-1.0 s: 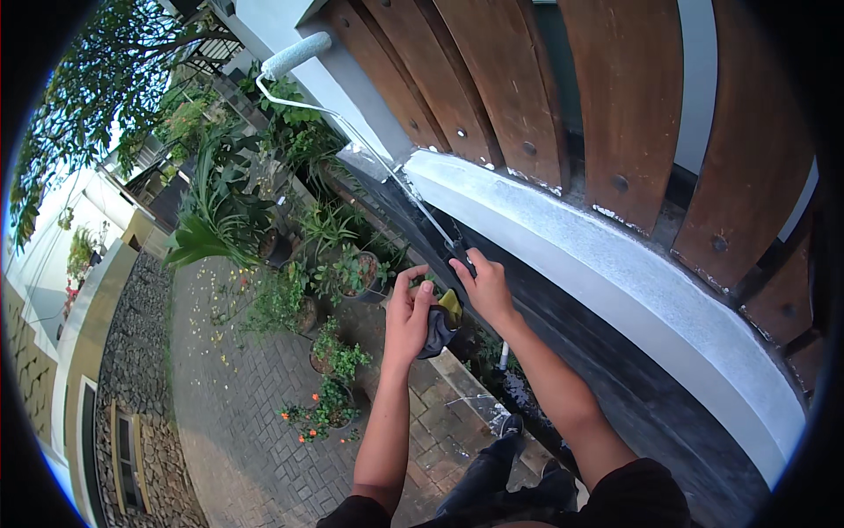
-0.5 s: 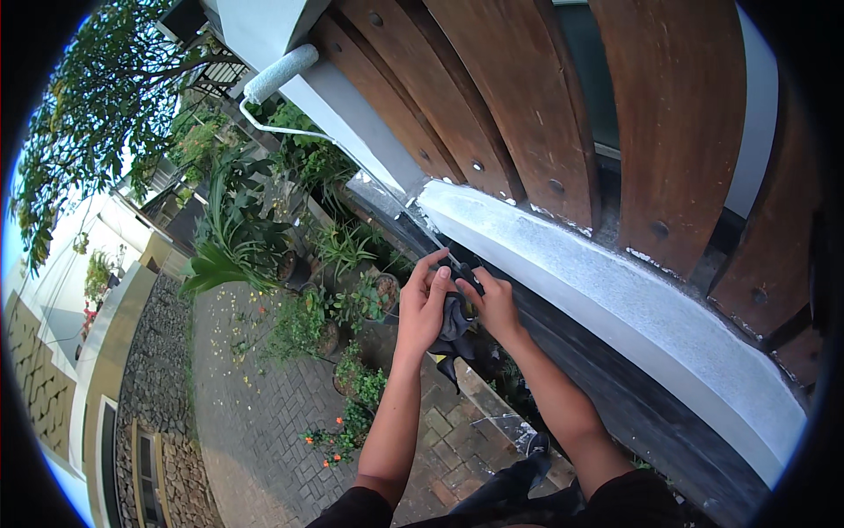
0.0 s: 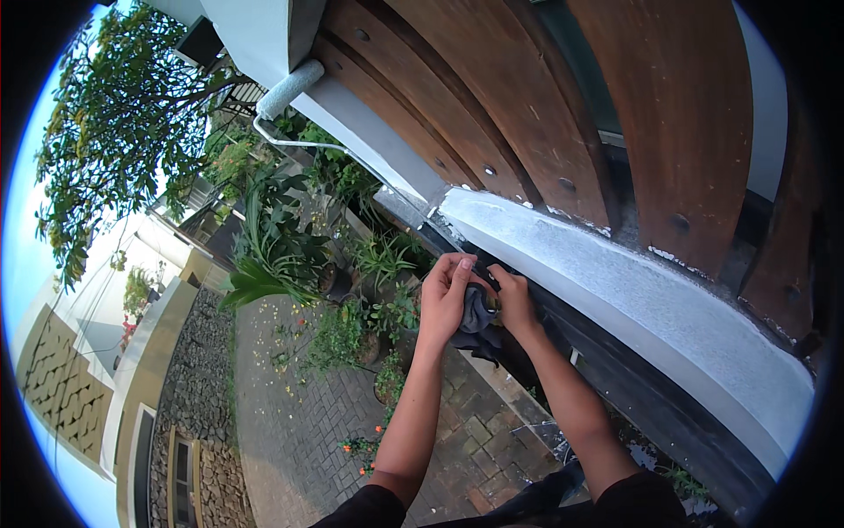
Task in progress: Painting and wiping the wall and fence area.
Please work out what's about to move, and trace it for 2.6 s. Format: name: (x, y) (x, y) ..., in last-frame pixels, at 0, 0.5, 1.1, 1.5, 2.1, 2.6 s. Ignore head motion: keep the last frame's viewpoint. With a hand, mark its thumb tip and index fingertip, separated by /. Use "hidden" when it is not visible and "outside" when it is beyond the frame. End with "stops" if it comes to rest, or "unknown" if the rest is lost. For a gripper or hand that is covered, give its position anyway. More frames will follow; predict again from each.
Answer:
long-handled paint roller: (367, 165) (369, 167) (376, 166) (395, 164) (430, 175) (393, 169)
dark grey and yellow cloth: (476, 325) (462, 295) (478, 292) (498, 307) (555, 357) (521, 341)
left hand: (466, 261)/(475, 258) (444, 233)/(445, 239) (458, 231)/(459, 245) (485, 241)/(484, 256) (547, 282)/(542, 298) (505, 269)/(502, 286)
right hand: (487, 284)/(488, 272) (488, 285)/(489, 272) (506, 290)/(513, 283) (529, 303)/(540, 296) (581, 341)/(593, 334) (546, 327)/(553, 320)

